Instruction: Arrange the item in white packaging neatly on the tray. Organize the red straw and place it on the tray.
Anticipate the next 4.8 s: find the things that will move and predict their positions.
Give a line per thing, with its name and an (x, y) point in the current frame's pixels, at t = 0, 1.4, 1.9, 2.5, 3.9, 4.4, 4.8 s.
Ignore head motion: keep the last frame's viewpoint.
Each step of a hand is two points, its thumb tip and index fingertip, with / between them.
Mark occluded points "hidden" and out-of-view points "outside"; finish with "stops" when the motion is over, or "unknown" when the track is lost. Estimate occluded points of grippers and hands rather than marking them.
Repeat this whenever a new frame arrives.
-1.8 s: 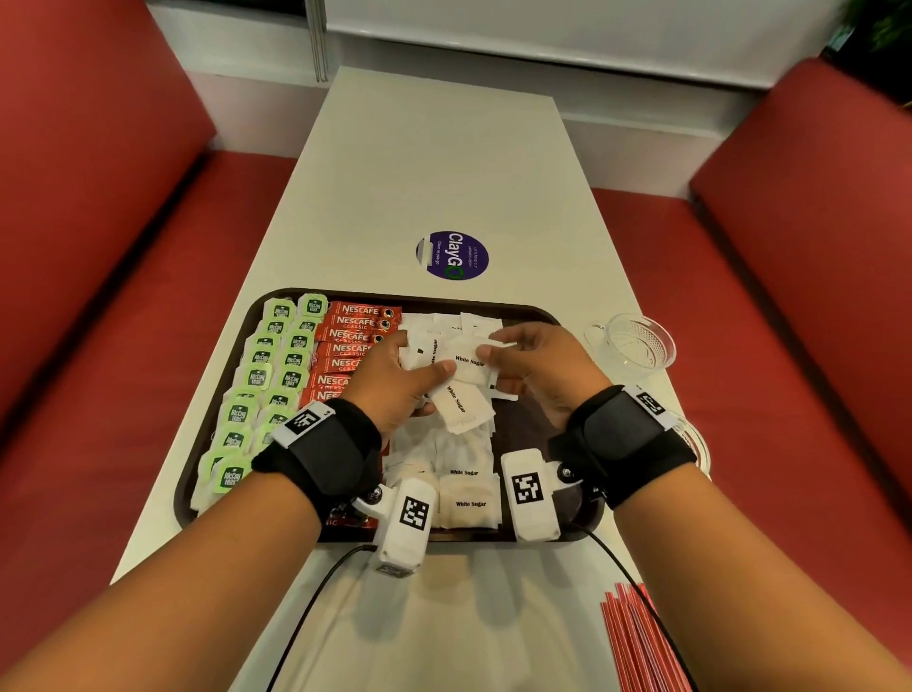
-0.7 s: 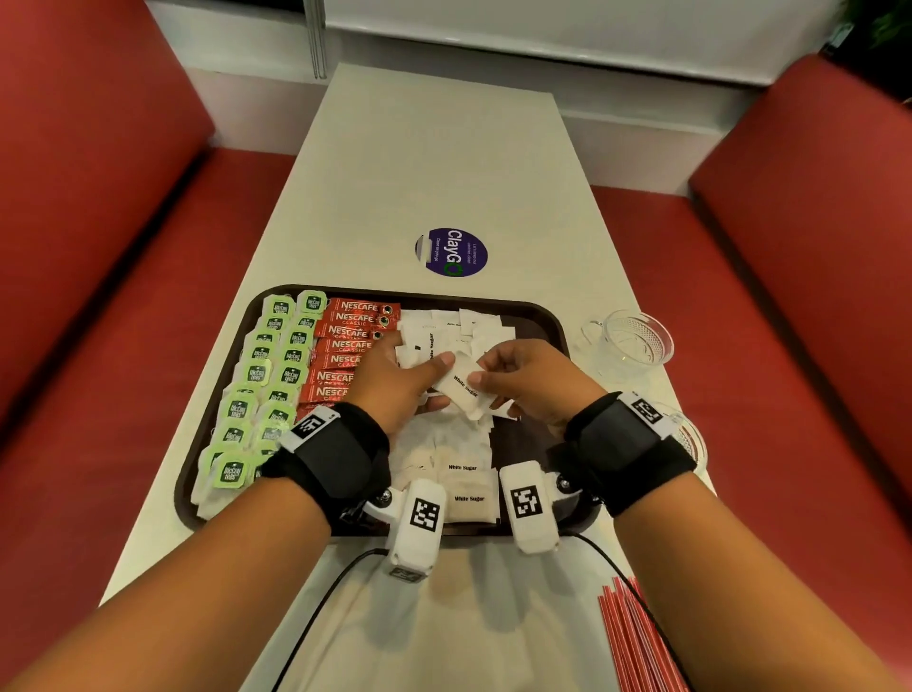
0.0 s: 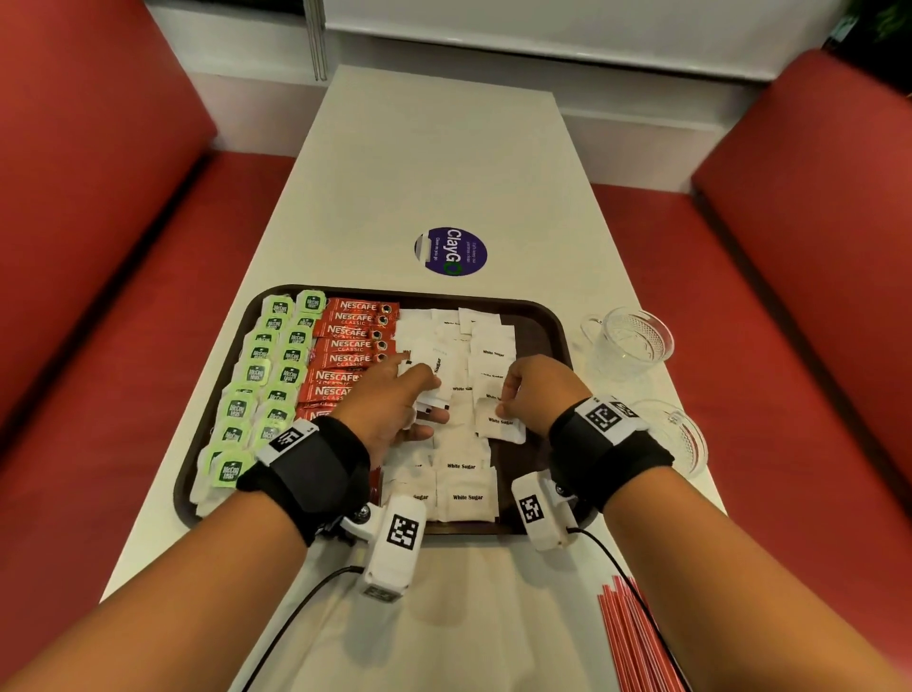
white sugar packet: hidden (435, 412) (498, 426) (513, 473) hidden hidden hidden
white sugar packet: hidden hidden (440, 418) (458, 445) (524, 497) stops
left hand: (434, 371)/(430, 358) (446, 402)/(447, 397) (482, 425)/(471, 413) (447, 432)/(448, 439) (501, 495)/(493, 483) (613, 599)/(593, 620) (677, 627)/(639, 652)
right hand: (500, 409)/(507, 401) (515, 433)/(541, 419) (506, 420)/(514, 420) (509, 466)/(542, 459) (567, 524)/(593, 537) (756, 625)/(820, 684) (716, 649)/(774, 677)

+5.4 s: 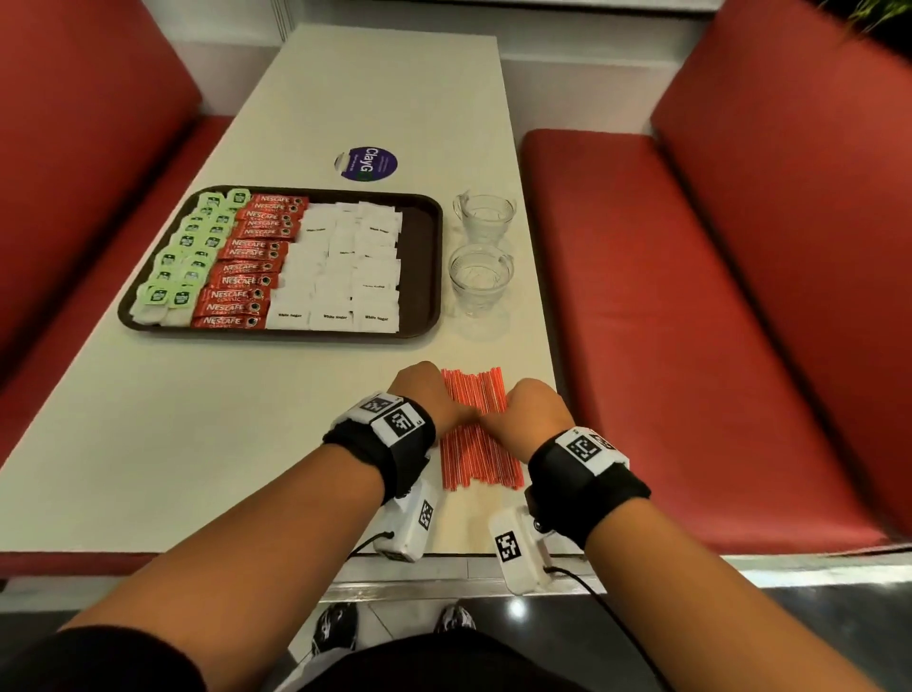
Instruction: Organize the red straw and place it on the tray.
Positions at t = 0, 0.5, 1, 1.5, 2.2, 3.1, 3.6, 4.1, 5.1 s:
bundle of red straws: (494, 431) (486, 424) (517, 404) (491, 360) (366, 278) (337, 290) (359, 303) (363, 316) (312, 263)
left hand: (484, 410)/(449, 402) (478, 417)/(447, 410) (479, 411)/(442, 407) (483, 280)/(484, 318) (334, 200)/(345, 236) (352, 232)/(329, 255) (382, 259)/(351, 267) (391, 292)/(384, 285) (304, 194)/(294, 230)
right hand: (478, 410)/(512, 419) (485, 414)/(494, 421) (506, 388)/(505, 408) (465, 336)/(455, 338) (371, 314)/(366, 332) (385, 232)/(363, 248) (346, 185)/(323, 198) (329, 249)/(346, 253) (325, 286)/(335, 305)

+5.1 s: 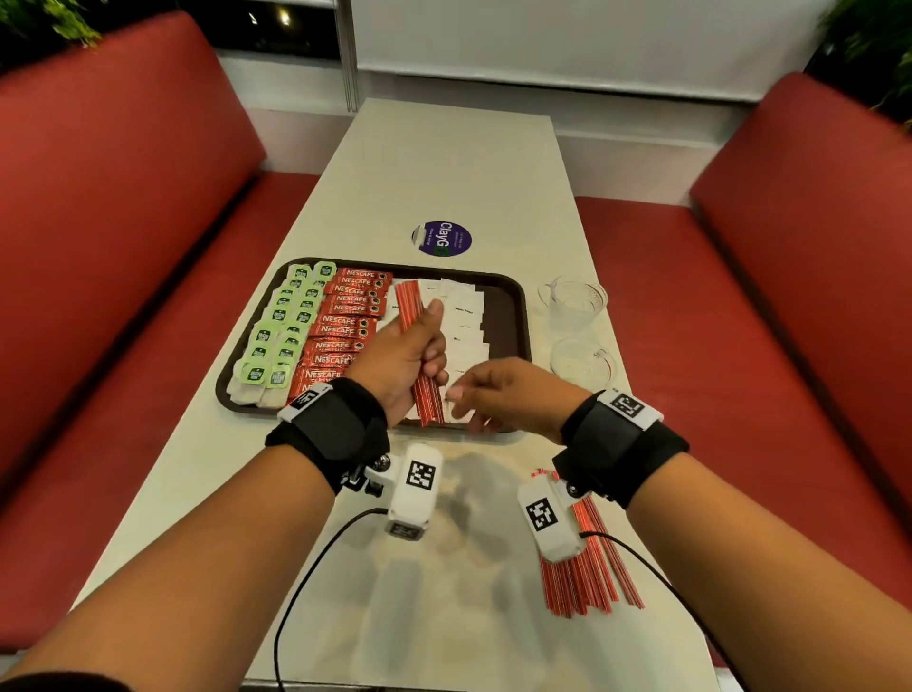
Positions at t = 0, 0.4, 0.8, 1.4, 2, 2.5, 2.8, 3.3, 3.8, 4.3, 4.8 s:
bundle of red straws: (419, 354) (415, 351) (417, 354) (424, 382) (454, 411) (458, 422) (457, 353) (502, 306) stops
left hand: (441, 302)/(430, 338) (431, 298)/(424, 331) (433, 298)/(428, 332) (463, 352)/(444, 370) (466, 439)/(449, 438) (452, 435)/(450, 426) (433, 356)/(427, 322) (461, 397)/(448, 351) (461, 396)/(446, 352) (464, 395)/(444, 354) (470, 385)/(449, 348)
right hand: (450, 390)/(452, 405) (434, 420)/(436, 427) (436, 427)/(442, 426) (477, 385)/(474, 386) (449, 408)/(458, 412) (461, 429)/(466, 425) (471, 379)/(481, 393) (479, 347)/(499, 333) (492, 340)/(500, 338) (497, 354)/(501, 342) (503, 318)/(511, 311)

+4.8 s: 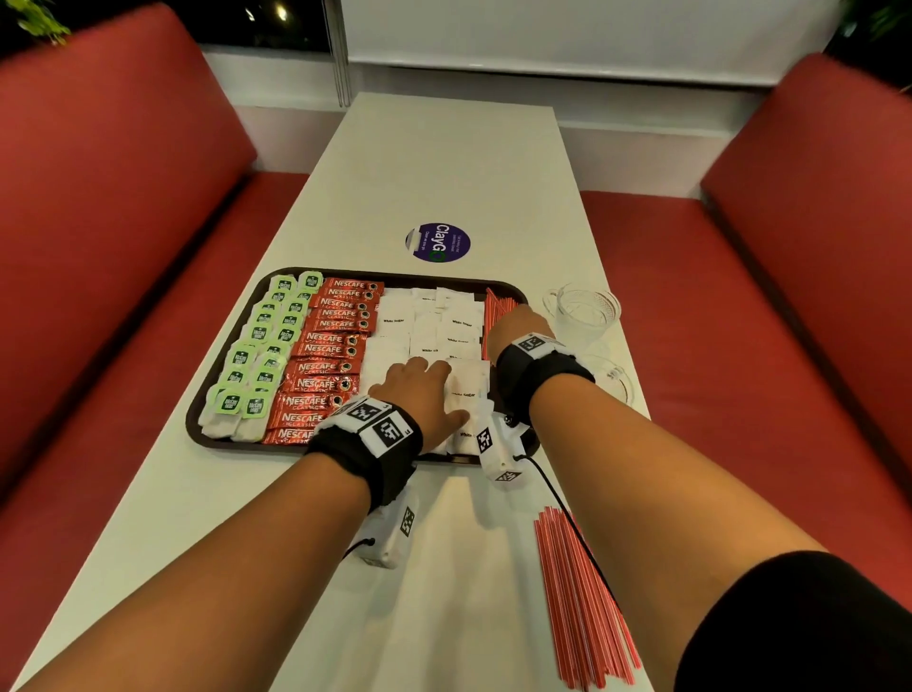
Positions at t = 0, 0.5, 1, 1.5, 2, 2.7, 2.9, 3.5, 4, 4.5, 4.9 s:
bundle of red straws: (581, 599) (581, 599) (581, 599) (570, 573) (519, 543) (529, 549) (530, 549) (523, 546) (517, 541) (505, 494) (473, 448)
left hand: (468, 411)/(445, 368) (459, 400)/(438, 361) (488, 420)/(473, 390) (535, 555)/(565, 495) (525, 589)/(536, 538) (513, 585)/(497, 583) (509, 585)/(501, 588) (472, 621)/(486, 599) (501, 546)/(502, 528) (494, 526)/(489, 480) (538, 458)/(539, 460)
right hand: (504, 332)/(513, 323) (495, 334)/(508, 325) (507, 355)/(517, 370) (548, 591)/(620, 578) (520, 583)/(536, 547) (548, 588)/(555, 555) (545, 587)/(554, 552) (544, 574)/(545, 551) (534, 575)/(535, 555) (532, 548)/(537, 545) (461, 505)/(452, 502)

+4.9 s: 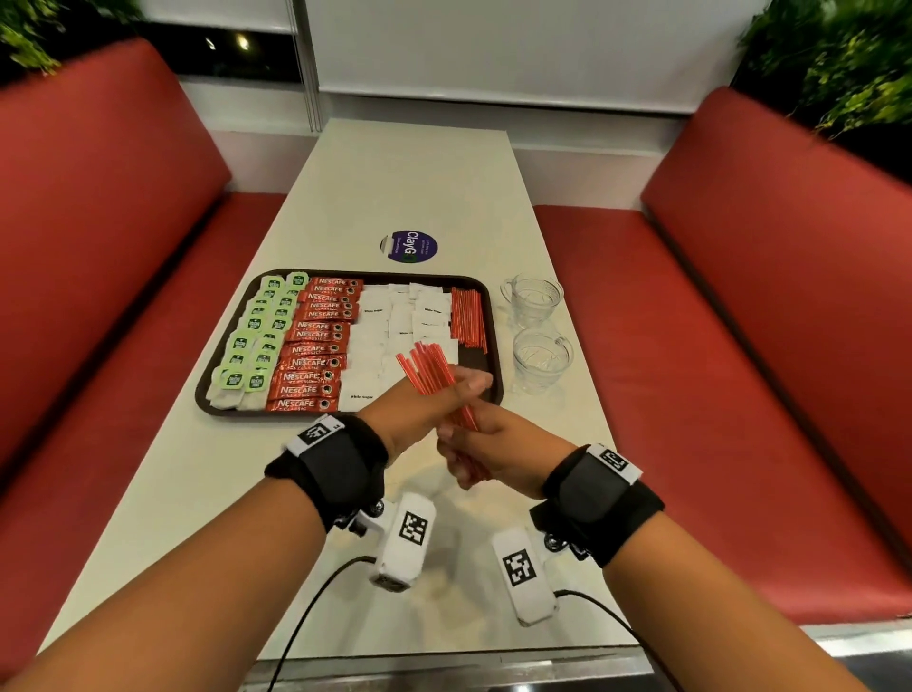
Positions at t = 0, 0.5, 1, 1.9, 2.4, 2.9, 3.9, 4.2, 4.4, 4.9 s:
bundle of red straws: (446, 399) (404, 350) (402, 352) (438, 401) hidden hidden (447, 362) (446, 342) (467, 339) (464, 368)
left hand: (491, 376)/(495, 387) (422, 306)/(418, 345) (426, 310)/(418, 350) (476, 401)/(471, 406) (431, 415)/(448, 419) (433, 431)/(431, 423) (470, 382)/(461, 407) (474, 370)/(457, 380) (448, 387)/(428, 378) (416, 415)/(420, 410)
right hand: (437, 425)/(430, 426) (466, 375)/(432, 412) (453, 366)/(421, 398) (429, 344)/(445, 359) (411, 408)/(414, 392) (407, 411)/(397, 375) (421, 334)/(445, 341) (434, 322)/(449, 324) (457, 301)/(472, 309) (461, 339)/(473, 339)

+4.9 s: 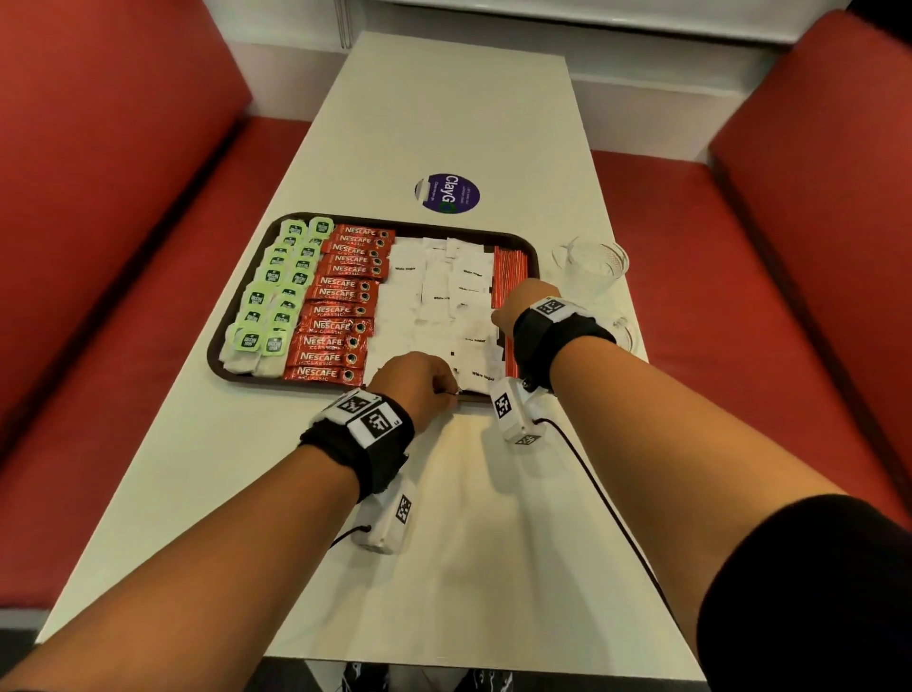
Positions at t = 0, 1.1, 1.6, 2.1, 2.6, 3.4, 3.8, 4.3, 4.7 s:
brown serving tray: (380, 304) (380, 304) (380, 304) (380, 304) (380, 304) (386, 313) (367, 301) (354, 271) (358, 259)
bundle of red straws: (506, 345) (503, 355) (512, 338) (518, 335) (518, 345) (467, 296) stops
left hand: (450, 397)/(455, 391) (429, 375)/(427, 375) (441, 381)/(459, 373) (490, 406)/(481, 397) (496, 399)/(480, 398) (341, 377)/(258, 309) (294, 368)/(207, 349) (282, 333)/(208, 315) (288, 323)/(211, 304)
right hand: (505, 311)/(518, 311) (519, 341)/(519, 340) (516, 368)/(514, 361) (515, 363)/(514, 360) (523, 368)/(522, 354) (484, 414)/(526, 377) (468, 397)/(512, 360) (449, 361)/(495, 329) (452, 346)/(497, 318)

